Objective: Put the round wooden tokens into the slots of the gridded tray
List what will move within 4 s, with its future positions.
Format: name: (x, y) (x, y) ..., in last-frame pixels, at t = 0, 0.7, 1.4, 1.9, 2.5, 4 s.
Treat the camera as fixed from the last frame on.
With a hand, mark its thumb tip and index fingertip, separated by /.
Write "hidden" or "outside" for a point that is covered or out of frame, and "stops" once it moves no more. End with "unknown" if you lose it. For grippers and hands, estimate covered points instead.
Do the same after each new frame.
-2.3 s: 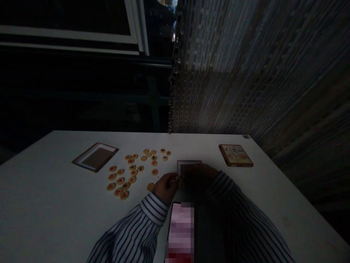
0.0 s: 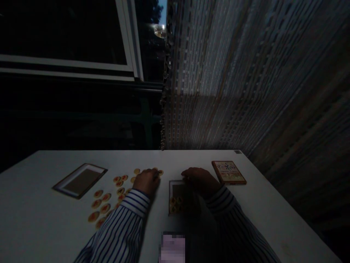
round wooden token with dark character: hidden hidden (160, 176) (162, 175) (164, 180) (174, 194)
left hand: (158, 178)/(159, 172) (158, 178)/(158, 174) (162, 176)/(163, 172) (163, 176)/(164, 169) (164, 184)/(166, 173) (173, 199)/(174, 189)
right hand: (186, 179)/(182, 176) (186, 182)/(182, 178) (186, 183)/(181, 178) (186, 183)/(181, 177) (184, 185)/(180, 179) (185, 199)/(181, 191)

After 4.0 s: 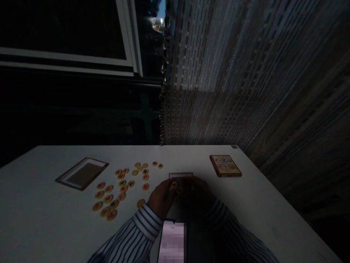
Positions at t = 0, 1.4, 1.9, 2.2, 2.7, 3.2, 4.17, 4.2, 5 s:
right hand: (184, 189)/(180, 182) (181, 187)/(175, 187) (180, 192)/(176, 187) (179, 193)/(176, 186) (181, 192)/(180, 186) (187, 190)/(185, 185) (185, 190)/(187, 189) stops

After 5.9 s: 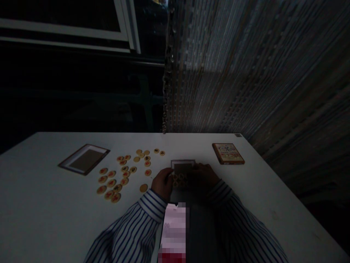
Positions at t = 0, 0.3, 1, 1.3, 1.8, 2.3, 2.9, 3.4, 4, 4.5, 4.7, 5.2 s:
left hand: (171, 176)/(173, 170) (171, 176)/(174, 170) (170, 176)/(173, 170) (171, 176)/(174, 170) (171, 176)/(174, 170) (171, 176)/(174, 170) (170, 176)/(173, 170) (171, 171)/(169, 174) (174, 177)/(175, 175) (163, 186)/(166, 185) (144, 189)/(146, 187) (113, 184)/(111, 178)
right hand: (189, 180)/(189, 177) (190, 179)/(189, 177) (189, 177)/(187, 173) (185, 181)/(183, 176) (186, 181)/(183, 175) (196, 167)/(195, 163) (197, 166)/(196, 163) (201, 161)/(201, 162) (200, 162)/(200, 164) (198, 162)/(197, 162) (192, 162)/(190, 162) (161, 168)/(161, 169)

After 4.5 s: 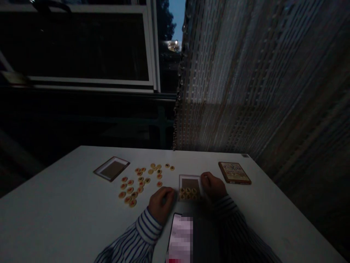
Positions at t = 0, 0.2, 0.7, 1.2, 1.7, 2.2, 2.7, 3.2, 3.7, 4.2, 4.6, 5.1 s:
round wooden token with dark character: (135, 195) (135, 195) hidden hidden hidden hidden (135, 193) (136, 191) (139, 190) (150, 188) (161, 186) (169, 183)
left hand: (172, 193)/(174, 194) (157, 194)/(159, 193) (132, 191)/(130, 185) (137, 198)/(133, 191) (137, 198)/(134, 192) (137, 198)/(135, 193) (137, 195)/(135, 190) (137, 194)/(134, 187) (140, 193)/(138, 187) (152, 191)/(150, 185) (162, 189)/(161, 183) (171, 187)/(170, 180)
right hand: (203, 177)/(202, 177) (197, 176)/(196, 176) (171, 178)/(170, 180) (147, 189)/(149, 191) (149, 192)/(149, 193) (148, 193)/(148, 195) (148, 193)/(148, 194) (149, 190)/(148, 192) (155, 184)/(154, 185) (166, 183)/(165, 183) (177, 183)/(175, 183) (187, 184)/(185, 185)

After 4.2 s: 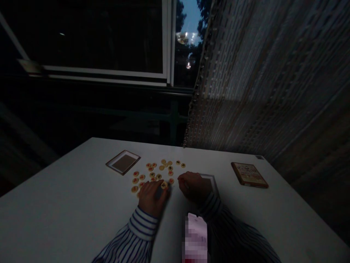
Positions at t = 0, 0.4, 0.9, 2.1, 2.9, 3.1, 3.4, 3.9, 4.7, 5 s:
round wooden token with dark character: (164, 185) (176, 184) (185, 182) (201, 188) hidden hidden hidden hidden hidden hidden
left hand: (166, 189)/(164, 182) (177, 188)/(175, 181) (186, 186)/(184, 179) (196, 191)/(196, 185) (198, 193)/(198, 187) (197, 194)/(197, 187) (197, 193)/(197, 187) (196, 190)/(196, 185) (194, 190)/(195, 186) (192, 191)/(192, 185)
right hand: (181, 181)/(179, 181) (192, 183)/(189, 182) (203, 184)/(200, 185) (208, 184)/(205, 182) (202, 189)/(197, 188) (202, 188)/(198, 188) (202, 188)/(199, 188) (203, 190)/(198, 187) (203, 192)/(200, 187) (209, 189)/(205, 185)

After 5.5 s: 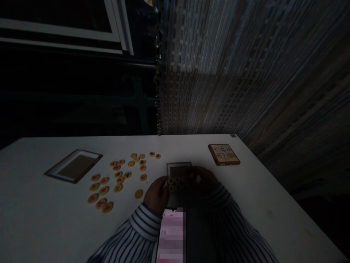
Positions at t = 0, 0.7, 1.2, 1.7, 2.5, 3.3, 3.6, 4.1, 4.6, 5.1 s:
right hand: (190, 178)/(186, 171) (193, 178)/(190, 173) (191, 178)/(190, 174) (190, 179)/(190, 176) (191, 179)/(190, 177) (192, 180)/(190, 178) (192, 181)/(190, 179) (192, 181)/(190, 179) (192, 182)/(190, 179) (192, 180)/(189, 176)

